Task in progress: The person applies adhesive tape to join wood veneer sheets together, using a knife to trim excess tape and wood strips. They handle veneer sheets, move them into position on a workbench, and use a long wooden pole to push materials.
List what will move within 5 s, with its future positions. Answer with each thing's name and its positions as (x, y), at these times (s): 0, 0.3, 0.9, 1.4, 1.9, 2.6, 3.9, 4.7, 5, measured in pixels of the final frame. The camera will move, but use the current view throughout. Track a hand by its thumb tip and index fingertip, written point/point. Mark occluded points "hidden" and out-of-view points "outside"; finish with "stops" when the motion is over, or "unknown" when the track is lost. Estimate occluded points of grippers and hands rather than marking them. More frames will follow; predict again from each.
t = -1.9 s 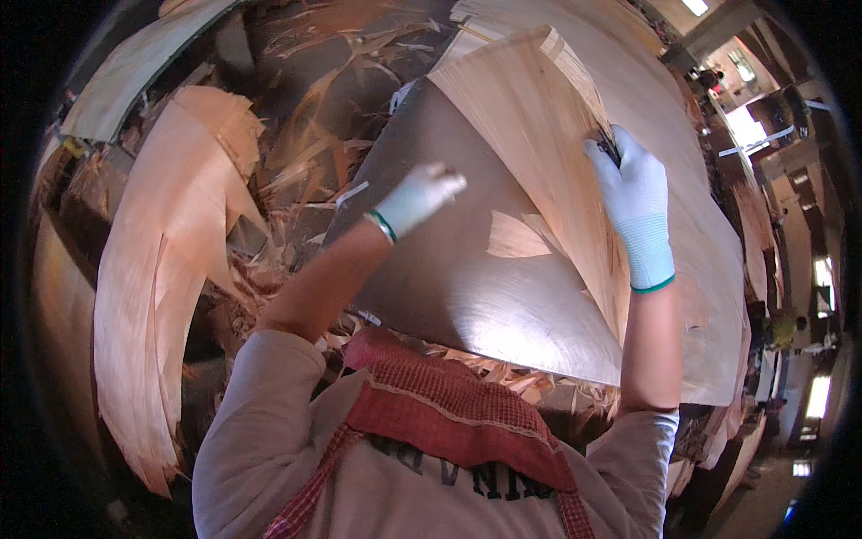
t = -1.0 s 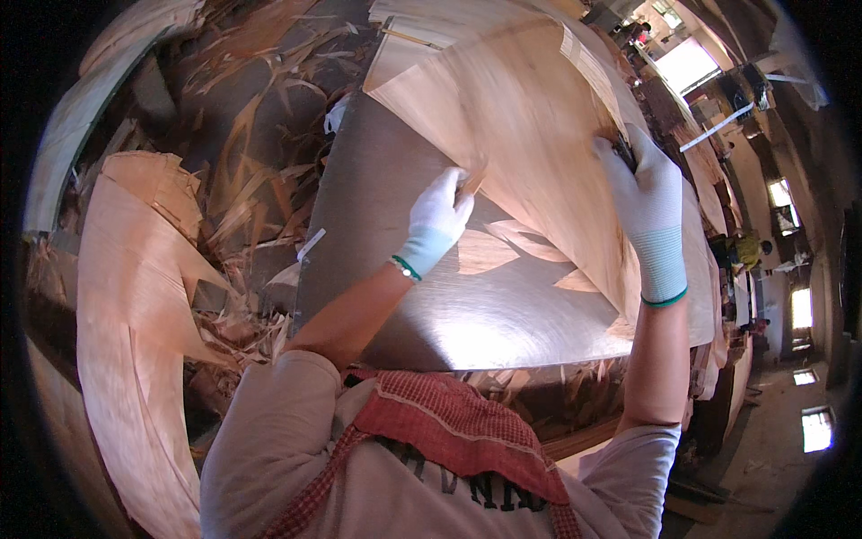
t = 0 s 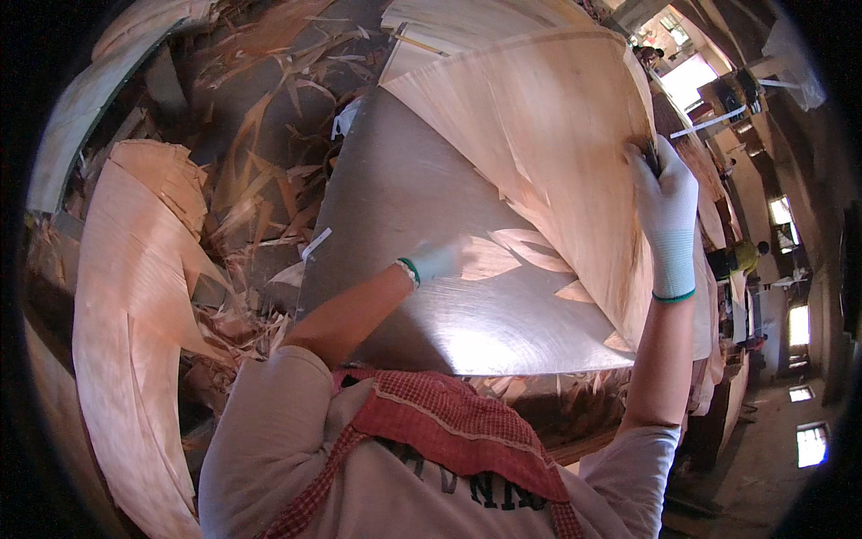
large taped wood veneer sheet: (559, 121) (560, 107) (563, 113) (548, 112) (546, 118) (525, 161) stops
small black knife: (649, 158) (658, 143) (655, 150) (632, 171) (528, 130) (471, 253) (456, 242) (436, 256) (432, 256)
left hand: (474, 262)/(469, 242) (505, 162)/(490, 154) (487, 180)/(483, 180) (487, 198)/(476, 194) (432, 196)/(440, 177) (423, 200)/(428, 187) (433, 211)/(427, 186) stops
right hand: (634, 148)/(638, 149) (639, 132)/(644, 136) (637, 143)/(643, 139) (615, 163)/(620, 153) (529, 135)/(536, 135) (453, 249)/(468, 250) (445, 244)/(444, 250) (422, 250)/(442, 256) (428, 260)/(442, 260)

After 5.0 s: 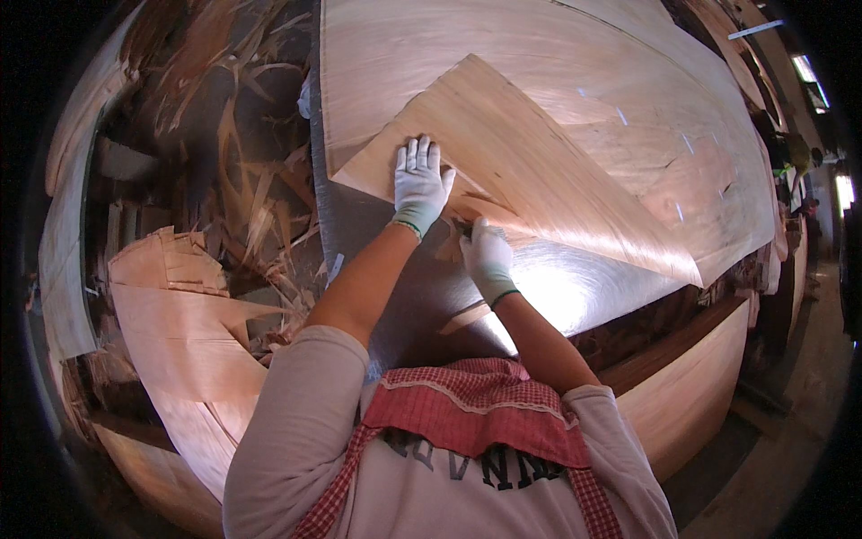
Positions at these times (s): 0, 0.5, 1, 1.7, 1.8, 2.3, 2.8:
large taped wood veneer sheet: (552, 94) (552, 94) (552, 94) (552, 94) (552, 94) (552, 94) (551, 62)
small black knife: (466, 230) (456, 272) (545, 320) (465, 269) (513, 293) (554, 327) (548, 335)
left hand: (450, 170)/(432, 144) (452, 169)/(434, 143) (455, 170)/(434, 143) (454, 168)/(437, 141) (450, 169)/(433, 143) (447, 161)/(439, 143) (422, 119)/(409, 118)
right hand: (463, 237)/(479, 230) (443, 256)/(446, 266) (541, 324)/(536, 334) (455, 246)/(450, 263) (509, 275)/(506, 293) (549, 328)/(541, 340) (540, 336)/(536, 345)

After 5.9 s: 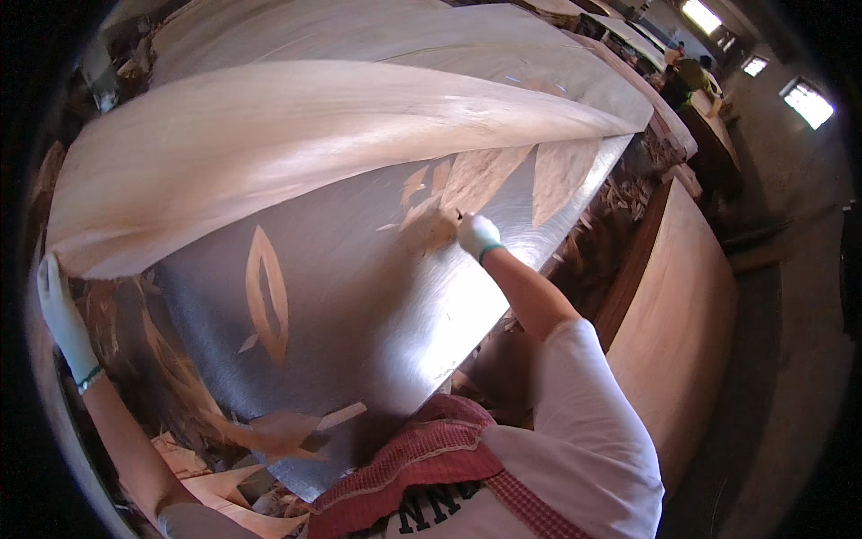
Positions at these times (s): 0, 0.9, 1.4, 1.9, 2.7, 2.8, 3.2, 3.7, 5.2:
large taped wood veneer sheet: (377, 88) (414, 104) (368, 154) (322, 198) (306, 208) (306, 208) (306, 208) (285, 166) (286, 178)
small black knife: (459, 216) (516, 230) hidden hidden (435, 439) (421, 439) (360, 431) (248, 396) (206, 405)
bunch of veneer offcuts: (485, 182) (478, 258) (420, 316) (442, 422) (232, 420) stops
left hand: (58, 265)/(52, 251) (70, 329)/(68, 317) (129, 380)/(126, 366) (202, 416)/(196, 410) (242, 451)/(234, 440) (244, 469)/(237, 458) (210, 443)/(209, 432) (236, 367)/(243, 359) (177, 170)/(183, 159)
right hand: (459, 229)/(462, 230) (534, 237)/(536, 235) (444, 348)/(447, 342) (474, 463)/(479, 460) (427, 443)/(429, 451) (409, 442)/(409, 448) (347, 426)/(346, 431) (237, 395)/(241, 383) (206, 395)/(206, 397)

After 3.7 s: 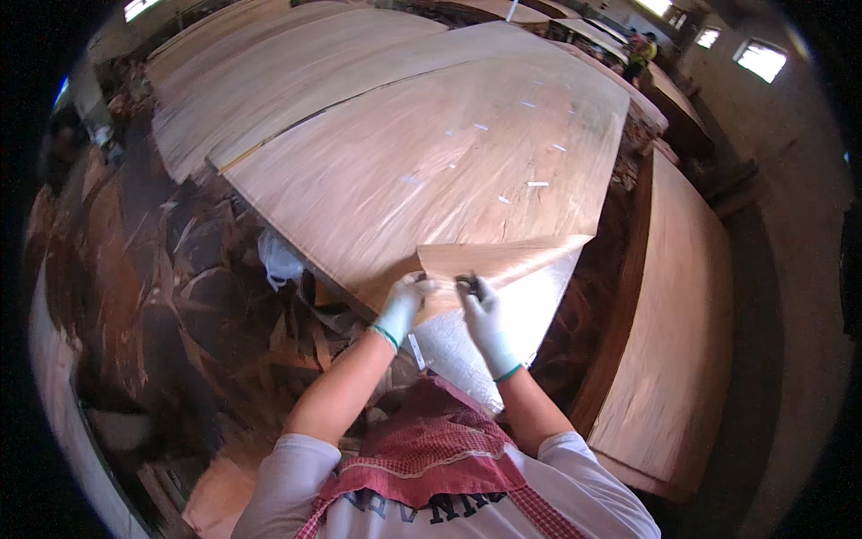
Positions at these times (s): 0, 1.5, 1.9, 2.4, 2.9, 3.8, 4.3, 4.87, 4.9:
large taped wood veneer sheet: (431, 128) (385, 156) (407, 189) (407, 189) (407, 189) (407, 189) (407, 189) (407, 189) (396, 173)
small black knife: (470, 284) (410, 317) (396, 354) (375, 386) (385, 400) (382, 334) (347, 288) (326, 279) (327, 276)
left hand: (426, 281)/(427, 276) (276, 141)/(278, 133) (365, 156)/(364, 138) (404, 268)/(429, 256) (424, 163)/(441, 190) (277, 154)/(275, 152) (239, 163)/(237, 159) (231, 184)/(230, 189) (227, 173)/(225, 177)
right hand: (459, 286)/(456, 278) (409, 307)/(397, 318) (382, 354)/(374, 362) (378, 379)/(366, 383) (390, 389)/(378, 394) (380, 321)/(370, 329) (339, 278)/(336, 282) (319, 274)/(316, 276) (318, 271)/(315, 275)

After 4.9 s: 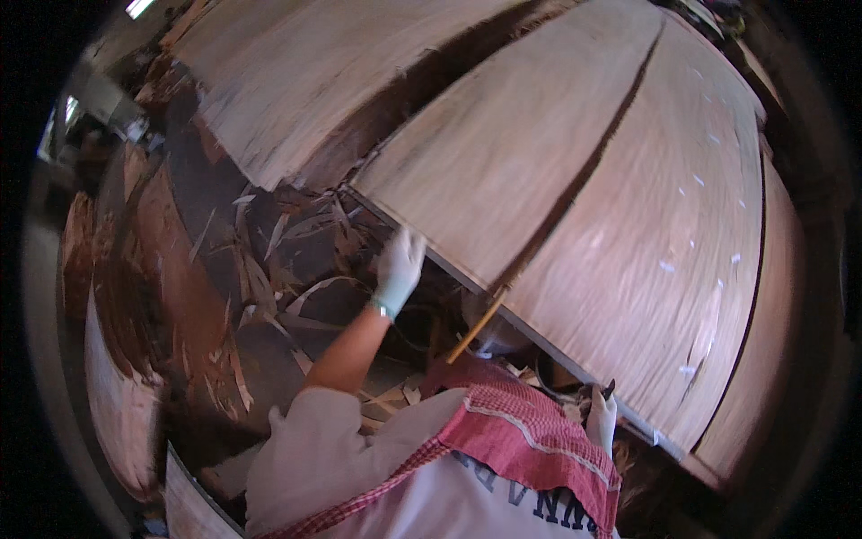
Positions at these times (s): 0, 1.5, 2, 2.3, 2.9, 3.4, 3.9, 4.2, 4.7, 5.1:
large taped wood veneer sheet: (593, 202) (658, 193) (684, 218) (691, 257) (743, 286) (748, 313) (742, 345) (746, 360) stops
small black knife: (609, 391) (590, 318) (618, 321) (725, 398) (780, 457) (774, 465) (761, 470) (759, 471) stops
long thin wooden pole: (597, 155) (587, 123) (696, 210) (759, 328) (808, 388) (795, 419) (782, 431) (782, 429) (777, 428) (772, 426)
left hand: (418, 240)/(408, 241) (485, 303)/(485, 313) (577, 380)/(568, 373) (659, 451)/(661, 432) (686, 447)/(683, 445) (669, 391)/(677, 380) (699, 390)/(696, 384) (710, 410)/(706, 403) (712, 415)/(711, 409) (712, 431)/(708, 427)
right hand: (597, 384)/(589, 385) (580, 316)/(575, 323) (614, 314)/(611, 314) (723, 389)/(711, 394) (779, 451)/(773, 451) (772, 462)/(768, 463) (761, 467)/(758, 468) (758, 469)/(756, 470) stops

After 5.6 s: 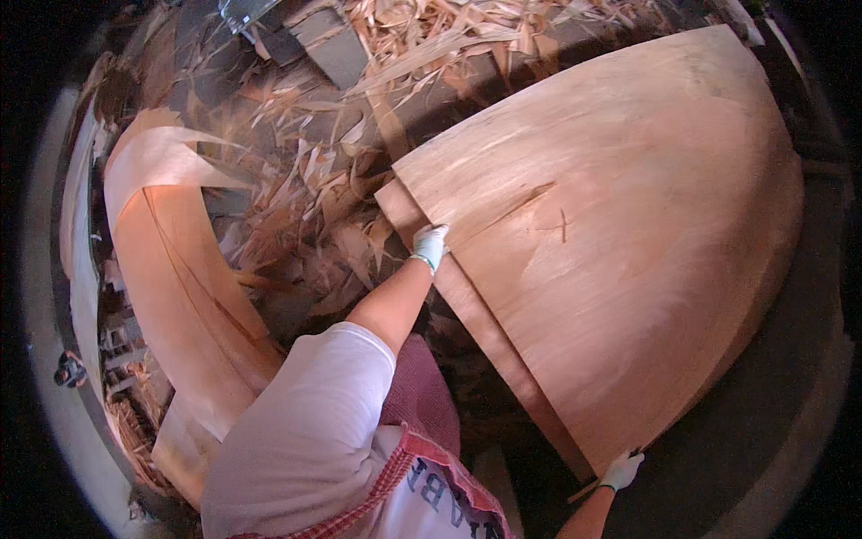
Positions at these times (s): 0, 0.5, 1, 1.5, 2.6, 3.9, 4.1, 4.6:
large taped wood veneer sheet: (613, 222) (601, 228) (603, 282) (608, 331) (693, 287) (777, 401) stops
small black knife: (633, 454) (635, 444) (621, 435) (613, 432) (574, 518) (619, 483) (585, 470) (556, 464)
long thin wooden pole: (714, 377) (704, 372) (677, 387) (660, 399) hidden (756, 402) (772, 372) (737, 336)
left hand: (447, 221)/(446, 221) (448, 228)/(447, 236) (434, 230)/(424, 238) (428, 223)/(423, 230) (497, 341)/(512, 323) (659, 442)/(652, 418) (663, 431)/(652, 423) (575, 416)/(561, 410)
right hand: (633, 448)/(646, 452) (632, 442)/(638, 449) (619, 431)/(624, 434) (610, 431)/(612, 436) (580, 514)/(578, 523) (626, 472)/(609, 474) (592, 467)/(583, 462) (558, 459)/(549, 457)

